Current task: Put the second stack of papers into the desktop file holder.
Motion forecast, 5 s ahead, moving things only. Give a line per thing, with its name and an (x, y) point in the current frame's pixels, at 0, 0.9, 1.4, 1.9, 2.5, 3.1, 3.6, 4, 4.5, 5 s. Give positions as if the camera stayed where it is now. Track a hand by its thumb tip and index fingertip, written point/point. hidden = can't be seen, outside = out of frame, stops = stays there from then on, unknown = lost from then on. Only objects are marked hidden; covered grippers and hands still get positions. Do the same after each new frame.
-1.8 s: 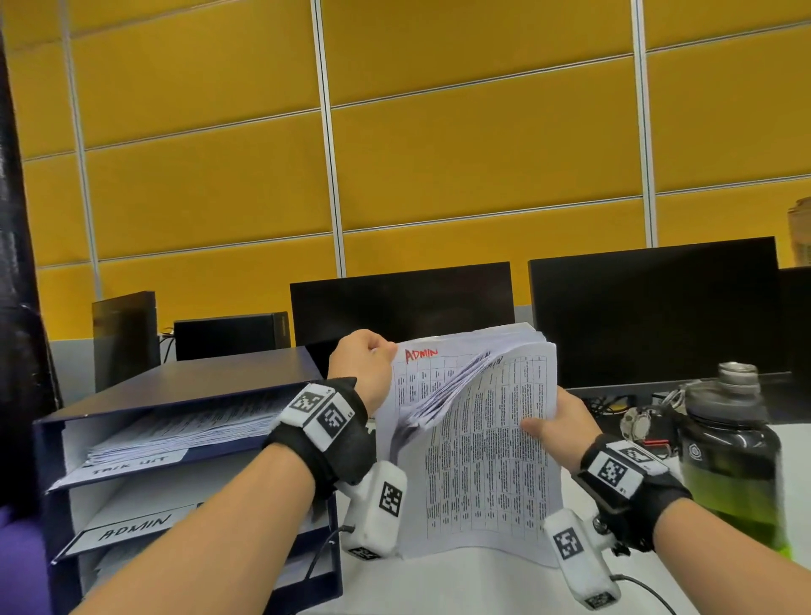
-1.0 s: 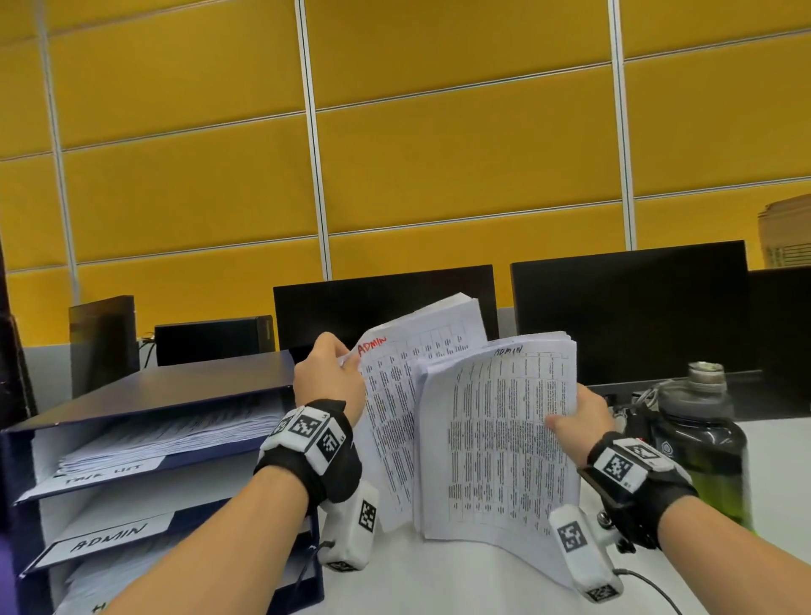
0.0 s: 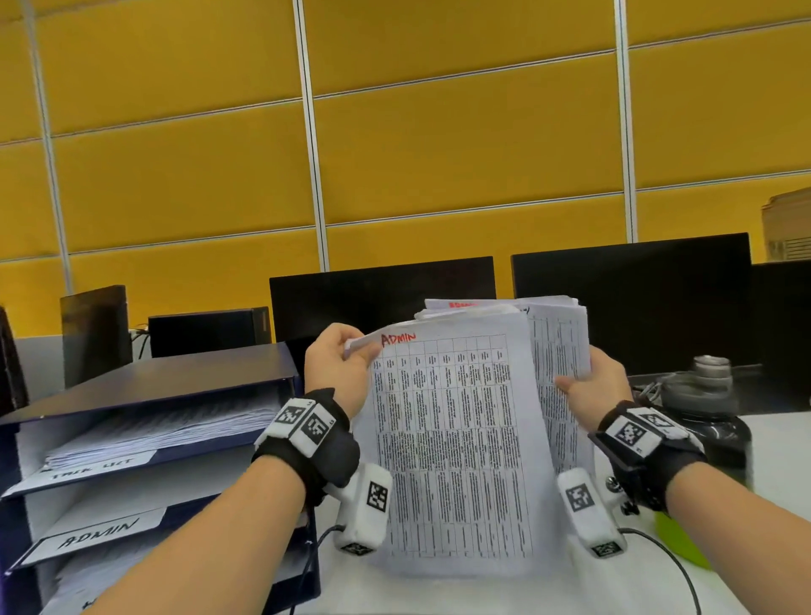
stack of printed papers marked ADMIN: (466, 439) (461, 423) (452, 443) (444, 433) (450, 442) (447, 440) (448, 440) (458, 442) (522, 440) (544, 416)
left hand: (374, 341)/(368, 345) (392, 328)/(388, 344) (396, 363)/(358, 357) (383, 364)/(360, 351) (396, 393)/(375, 381) (376, 361)/(381, 361) (363, 365)/(355, 362) (376, 384)/(372, 390) (360, 381)/(360, 389) (340, 366)/(346, 358)
right hand: (563, 379)/(558, 350) (495, 358)/(496, 364) (492, 400)/(509, 366) (489, 405)/(494, 366) (496, 414)/(501, 379) (491, 410)/(501, 379) (510, 392)/(496, 395) (517, 398)/(507, 393) (579, 385)/(570, 383) (593, 361)/(583, 361)

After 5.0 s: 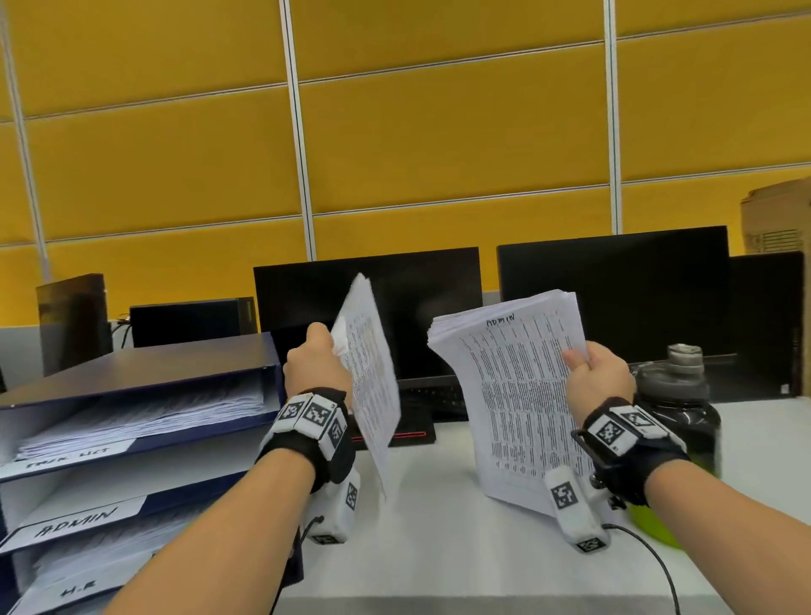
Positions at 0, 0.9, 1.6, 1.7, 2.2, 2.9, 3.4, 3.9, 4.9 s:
stack of printed papers marked ADMIN: (522, 403) (464, 414) (449, 426) (446, 426) (435, 422) (432, 431) (432, 431) (433, 433) (438, 434)
left hand: (321, 355)/(327, 347) (414, 418)/(396, 371) (392, 377)/(370, 360) (389, 373)/(367, 355) (375, 379)/(357, 370) (377, 376)/(355, 360) (375, 378)/(356, 361) (368, 401)/(359, 390) (388, 368)/(372, 336)
right hand: (571, 349)/(561, 349) (523, 363)/(515, 363) (490, 396)/(501, 363) (487, 396)/(497, 366) (472, 404)/(479, 369) (466, 364)/(456, 313) (472, 368)/(490, 330) (478, 409)/(480, 376) (481, 430)/(483, 386)

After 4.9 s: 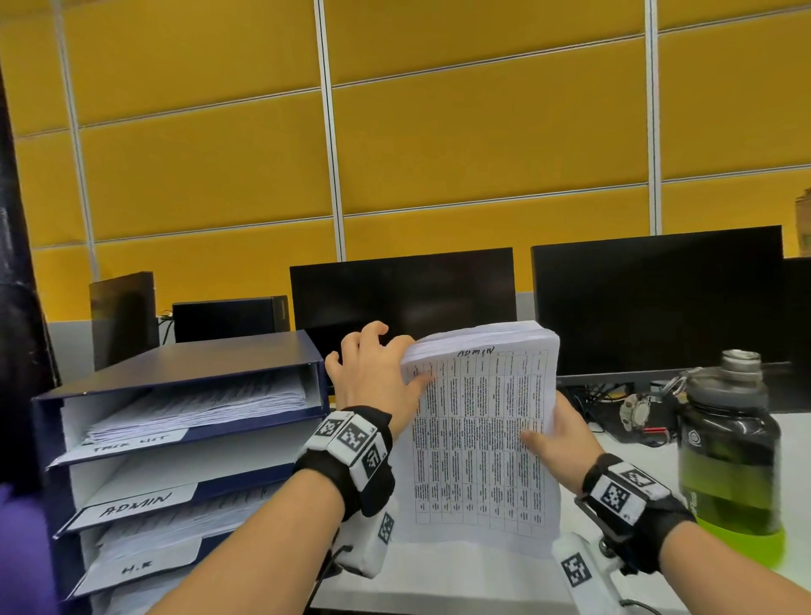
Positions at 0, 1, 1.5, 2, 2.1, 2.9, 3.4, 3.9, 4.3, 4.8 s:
left hand: (429, 367)/(413, 335) (424, 352)/(414, 347) (427, 363)/(411, 352) (422, 382)/(403, 372) (412, 369)/(398, 369) (403, 418)/(388, 404) (390, 357)/(381, 355) (391, 351)/(393, 352) (395, 357)/(391, 357) (402, 386)/(392, 378)
right hand: (521, 432)/(522, 388) (524, 416)/(534, 374) (526, 388)/(537, 355) (524, 393)/(531, 361) (525, 393)/(532, 363) (522, 432)/(526, 391) stops

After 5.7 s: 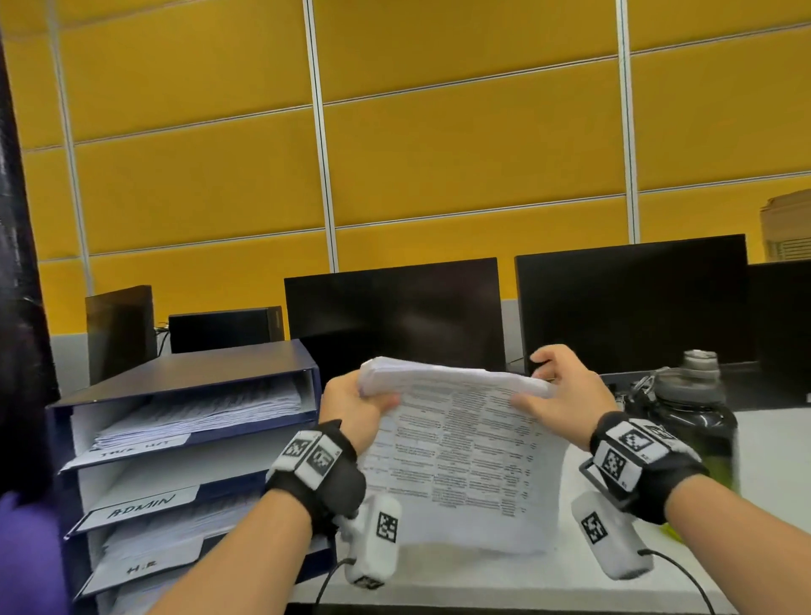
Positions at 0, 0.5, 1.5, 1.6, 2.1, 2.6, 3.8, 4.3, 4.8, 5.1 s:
stack of printed papers marked ADMIN: (461, 457) (465, 418) (469, 455) (470, 454) (471, 454) (459, 456) (455, 430) (452, 431) stops
left hand: (399, 399)/(401, 381) (395, 406)/(387, 394) (398, 399)/(386, 371) (392, 395)/(393, 381) (386, 396)/(402, 398) (386, 400)/(377, 375) (399, 379)/(379, 369) (378, 369)/(376, 374) (379, 381)/(380, 380) (381, 384)/(379, 380)
right hand: (509, 397)/(530, 357) (527, 385)/(544, 359) (526, 396)/(523, 374) (529, 394)/(520, 367) (507, 396)/(498, 364) (460, 397)/(450, 395) (494, 403)/(509, 366) (498, 395)/(508, 369) (499, 399)/(502, 371) (496, 402)/(500, 371)

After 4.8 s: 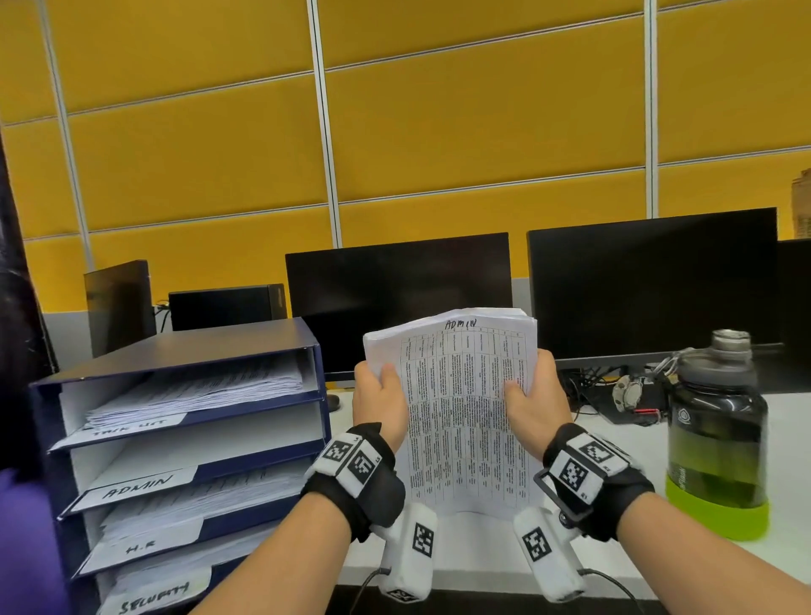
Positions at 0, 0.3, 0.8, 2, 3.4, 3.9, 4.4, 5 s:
stack of printed papers marked ADMIN: (457, 412) (456, 413) (457, 415) (222, 520) (218, 506) (210, 501) (209, 468) (182, 481)
left hand: (384, 360)/(384, 360) (385, 364)/(383, 360) (390, 413)/(384, 406) (103, 542)/(91, 522) unknown
right hand: (511, 380)/(515, 351) (508, 383)/(511, 351) (512, 419)/(515, 392) (307, 498)/(310, 459) (279, 491)/(295, 471) (274, 492)/(295, 471) (282, 488)/(289, 475) (222, 525)/(230, 444)

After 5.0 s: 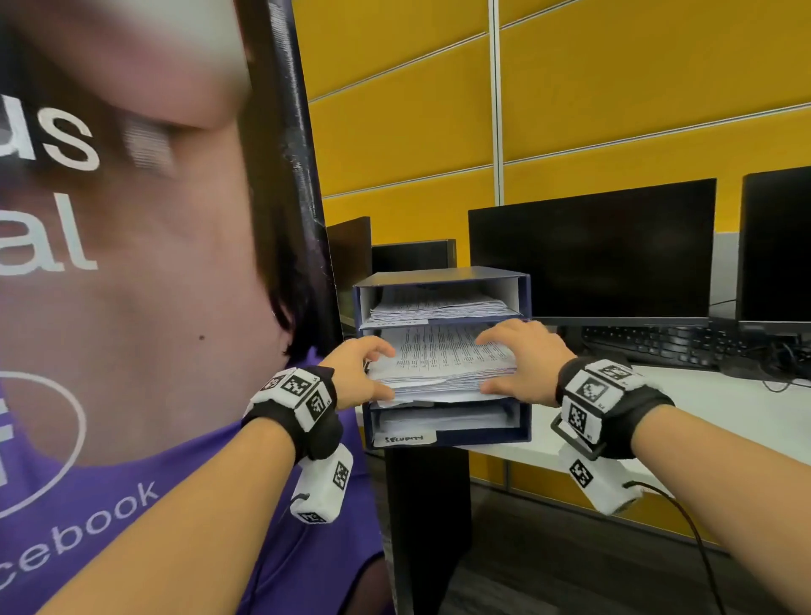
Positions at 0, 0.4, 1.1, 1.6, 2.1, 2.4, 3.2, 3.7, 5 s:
stack of printed papers marked ADMIN: (441, 356) (440, 353) (438, 344) (437, 343) (431, 344) (433, 342) (437, 341) stops
left hand: (395, 393)/(395, 357) (405, 394)/(405, 373) (396, 355)/(400, 355) (391, 351)/(399, 356) (367, 358)/(380, 349) (372, 372)/(381, 351) (368, 369)/(382, 346) (385, 377)/(372, 345) (377, 344)/(381, 331)
right hand: (476, 384)/(472, 337) (485, 386)/(468, 361) (481, 359)/(477, 354) (489, 357)/(471, 356) (482, 352)/(472, 345) (501, 360)/(481, 352) (504, 360)/(490, 343) (509, 369)/(503, 359) (501, 338)/(494, 316)

